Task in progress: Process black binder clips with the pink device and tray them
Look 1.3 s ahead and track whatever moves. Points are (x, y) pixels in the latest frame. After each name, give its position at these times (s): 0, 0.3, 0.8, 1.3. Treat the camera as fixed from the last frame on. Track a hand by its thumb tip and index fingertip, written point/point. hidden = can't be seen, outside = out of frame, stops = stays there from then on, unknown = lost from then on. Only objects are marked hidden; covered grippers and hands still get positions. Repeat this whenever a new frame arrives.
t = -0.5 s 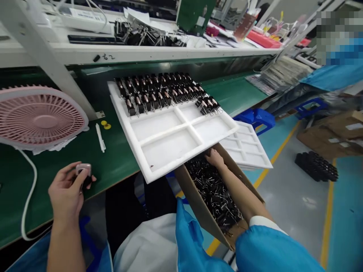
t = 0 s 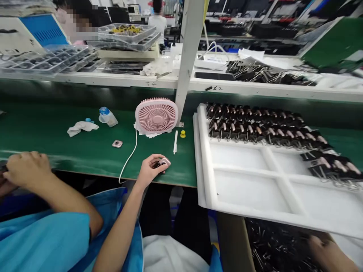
small pink square device: (164, 162) (164, 162) (146, 175) (144, 193)
black binder clip: (157, 165) (157, 165) (139, 178) (133, 192)
black binder clip: hidden hidden (161, 186) (154, 192)
left hand: (168, 165)/(163, 158) (166, 164)/(164, 159) (147, 175)/(146, 168) (145, 191)/(149, 184)

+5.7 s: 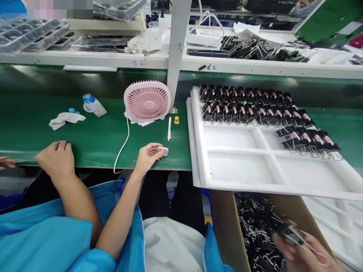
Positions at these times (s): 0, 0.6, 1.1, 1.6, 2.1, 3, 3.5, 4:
small pink square device: (163, 151) (156, 150) (147, 147) (145, 151) (147, 152) (156, 141) (155, 141) (157, 146)
black binder clip: (290, 235) (168, 167) (160, 151) (157, 154) (154, 154) (155, 149) (154, 149) (149, 149)
left hand: (166, 151)/(162, 146) (159, 150)/(156, 145) (148, 147)/(146, 142) (145, 149)/(145, 144) (150, 152)/(148, 146) (161, 142)/(155, 134) (161, 142)/(154, 135) (160, 146)/(157, 142)
right hand: (293, 235)/(287, 232) (173, 171)/(165, 177) (162, 151)/(162, 154) (162, 155)/(157, 154) (159, 155)/(154, 153) (235, 197)/(241, 200) (240, 200)/(240, 197) unknown

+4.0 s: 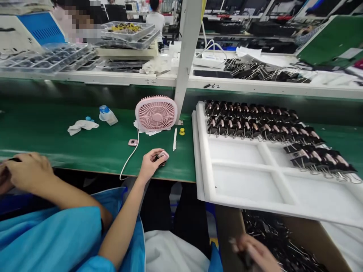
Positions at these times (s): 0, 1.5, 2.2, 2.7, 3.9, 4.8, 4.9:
small pink square device: (163, 156) (157, 158) (150, 177) (305, 155) hidden hidden hidden
black binder clip: (156, 159) (150, 161) (144, 175) (298, 147) hidden hidden hidden
black binder clip: hidden (164, 153) (157, 179) (309, 165) hidden hidden hidden
left hand: (167, 156)/(164, 151) (159, 160)/(158, 151) (152, 161)/(149, 154) (169, 154)/(166, 150) (170, 156)/(168, 152) (127, 144)/(121, 140) (129, 144)/(124, 138)

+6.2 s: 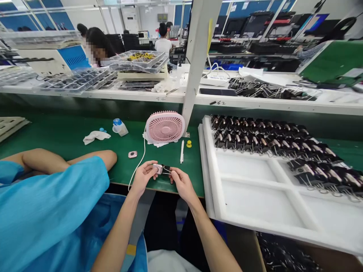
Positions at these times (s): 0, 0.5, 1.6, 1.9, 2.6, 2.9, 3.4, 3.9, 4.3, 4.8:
small pink square device: (157, 169) (158, 169) (172, 164) (172, 164) (174, 171) (163, 171) (159, 175) (160, 180) (162, 189) (291, 191)
black binder clip: (166, 170) (165, 172) (170, 173) (170, 173) (167, 173) (156, 173) (152, 174) (152, 178) (154, 185) (284, 180)
black binder clip: hidden hidden hidden hidden outside (175, 185) (169, 177) (166, 181) (168, 191) (298, 204)
left hand: (159, 168)/(157, 162) (161, 169)/(158, 164) (177, 166)/(171, 159) (177, 167)/(172, 159) (177, 174)/(172, 168) (165, 172)/(163, 166) (160, 176)/(161, 170) (162, 182)/(164, 176) (164, 188)/(166, 180) unknown
right hand: (172, 170)/(167, 169) (169, 173)/(166, 169) (264, 236)/(265, 232) (266, 237)/(267, 238) outside (181, 195)/(177, 189) (174, 177)/(170, 180) (172, 180)/(167, 181) (166, 192)/(163, 185) (296, 199)/(293, 194)

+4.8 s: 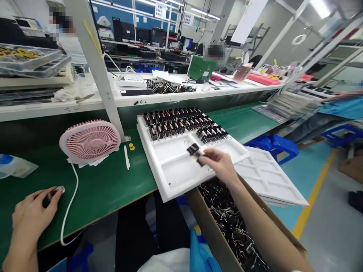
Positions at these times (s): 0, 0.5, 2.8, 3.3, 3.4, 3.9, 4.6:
small pink square device: (197, 154) (201, 137) hidden hidden hidden hidden hidden
small pink square device: (61, 192) (64, 190) (123, 188) (122, 190) (121, 190) (112, 187) (108, 195)
black binder clip: (193, 149) (197, 135) hidden hidden hidden hidden hidden
black binder clip: hidden hidden hidden (130, 230) (126, 215) (125, 190) (116, 195)
right hand: (199, 158)/(200, 155) (197, 138)/(199, 138) unknown

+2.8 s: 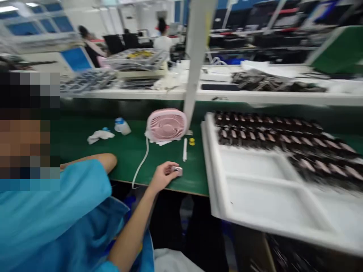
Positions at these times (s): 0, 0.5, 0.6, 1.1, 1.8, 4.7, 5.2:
small pink square device: (177, 171) (175, 173) (174, 172) (169, 165) (165, 169) (164, 165) (163, 166)
black binder clip: hidden (176, 208) (176, 194) (180, 174) (171, 173) (159, 170) (157, 169)
left hand: (179, 172)/(177, 166) (179, 175)/(178, 168) (178, 174)/(177, 167) (169, 166)/(167, 159) (167, 171)/(168, 164) (166, 164)/(163, 161) (166, 166)/(164, 162)

